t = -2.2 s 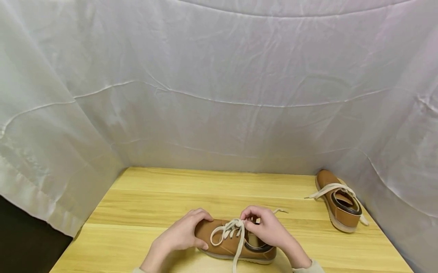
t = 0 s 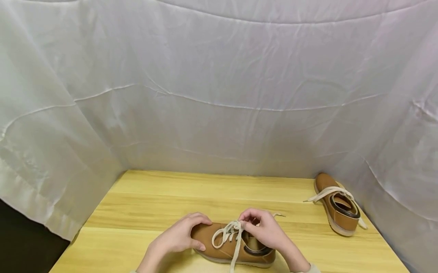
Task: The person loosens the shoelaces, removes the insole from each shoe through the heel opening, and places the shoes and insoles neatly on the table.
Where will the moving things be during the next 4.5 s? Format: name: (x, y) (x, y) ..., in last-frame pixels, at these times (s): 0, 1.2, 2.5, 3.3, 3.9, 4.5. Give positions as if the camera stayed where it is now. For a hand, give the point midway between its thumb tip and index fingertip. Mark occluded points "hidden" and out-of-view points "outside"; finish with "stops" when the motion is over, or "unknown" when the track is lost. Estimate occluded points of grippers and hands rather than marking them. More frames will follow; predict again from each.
right hand: (241, 224) (243, 218) (244, 209) (250, 203) (252, 198) (254, 207)

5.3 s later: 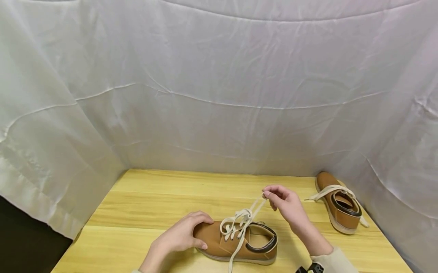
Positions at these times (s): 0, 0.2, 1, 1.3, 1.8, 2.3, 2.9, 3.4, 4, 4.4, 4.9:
right hand: (265, 192) (263, 201) (245, 212) (247, 209) (262, 197) (281, 186) (274, 213) (259, 224) (259, 217) (268, 207) (279, 198)

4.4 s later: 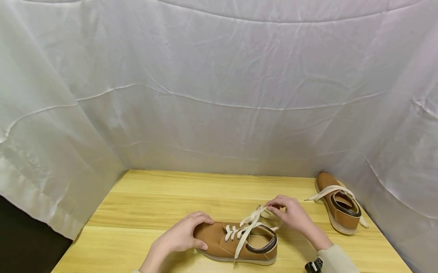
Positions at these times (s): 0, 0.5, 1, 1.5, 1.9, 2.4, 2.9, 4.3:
right hand: (268, 208) (279, 199) (292, 192) (300, 196) (289, 216) (273, 220) (270, 221) unknown

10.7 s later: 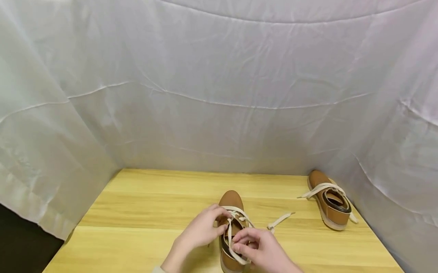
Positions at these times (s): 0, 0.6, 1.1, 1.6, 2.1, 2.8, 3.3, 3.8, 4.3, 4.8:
left hand: (231, 222) (230, 225) (224, 227) (218, 224) (212, 221) (222, 223) (226, 193) (234, 194) (225, 196) (209, 204)
right hand: (236, 244) (243, 225) (245, 226) (251, 225) (255, 222) (247, 225) (245, 235) (242, 236) (246, 234) (254, 220)

